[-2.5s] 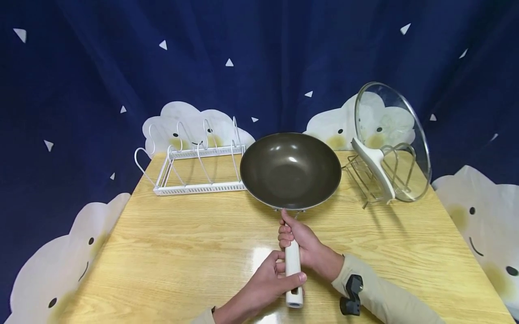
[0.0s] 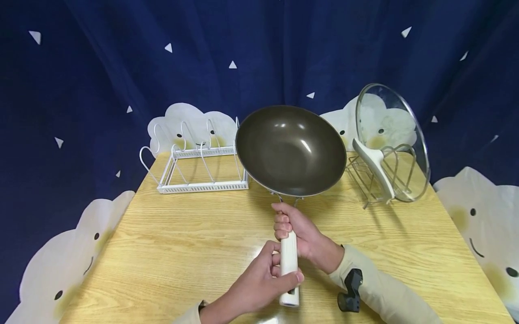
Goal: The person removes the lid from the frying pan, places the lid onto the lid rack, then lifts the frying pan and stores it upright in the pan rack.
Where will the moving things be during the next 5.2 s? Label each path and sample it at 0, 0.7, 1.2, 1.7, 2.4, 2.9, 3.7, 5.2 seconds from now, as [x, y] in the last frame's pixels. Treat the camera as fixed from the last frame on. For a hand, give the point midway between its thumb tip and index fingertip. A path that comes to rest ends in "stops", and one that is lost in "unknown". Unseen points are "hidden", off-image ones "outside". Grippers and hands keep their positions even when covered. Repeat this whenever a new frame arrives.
white frying pan with dark interior: [290, 154] [287, 141] [278, 126] [262, 108] [239, 87] [222, 77] [211, 77] [194, 81]
left hand: [297, 265] [292, 260] [284, 251] [273, 240] [254, 228] [241, 219] [224, 212] [214, 211]
right hand: [281, 211] [277, 202] [268, 191] [256, 178] [239, 167] [223, 158] [210, 153] [199, 153]

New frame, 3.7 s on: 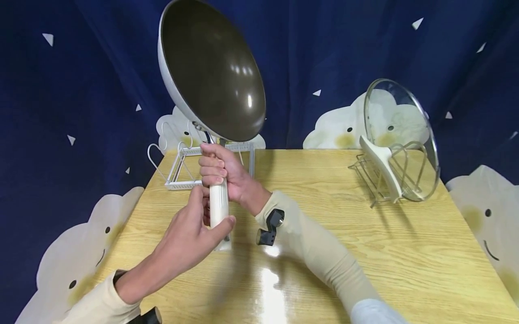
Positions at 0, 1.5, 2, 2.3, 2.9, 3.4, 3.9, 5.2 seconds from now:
white frying pan with dark interior: [212, 75] [196, 79] [199, 85] [202, 89] [206, 95] [208, 99] [211, 101] [216, 107]
left hand: [226, 209] [216, 208] [218, 208] [220, 209] [223, 210] [225, 212] [227, 212] [239, 214]
right hand: [213, 150] [203, 151] [204, 152] [206, 153] [209, 156] [213, 159] [217, 159] [226, 164]

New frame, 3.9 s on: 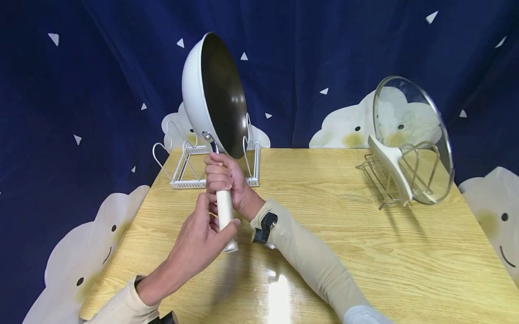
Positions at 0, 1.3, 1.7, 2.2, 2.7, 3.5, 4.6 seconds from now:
white frying pan with dark interior: [215, 100] [220, 107] [222, 110] [223, 113] [223, 115] [227, 119] [229, 124]
left hand: [231, 213] [242, 216] [246, 216] [247, 218] [249, 218] [251, 219] [254, 222]
right hand: [220, 160] [230, 165] [233, 166] [234, 169] [235, 169] [238, 172] [240, 176]

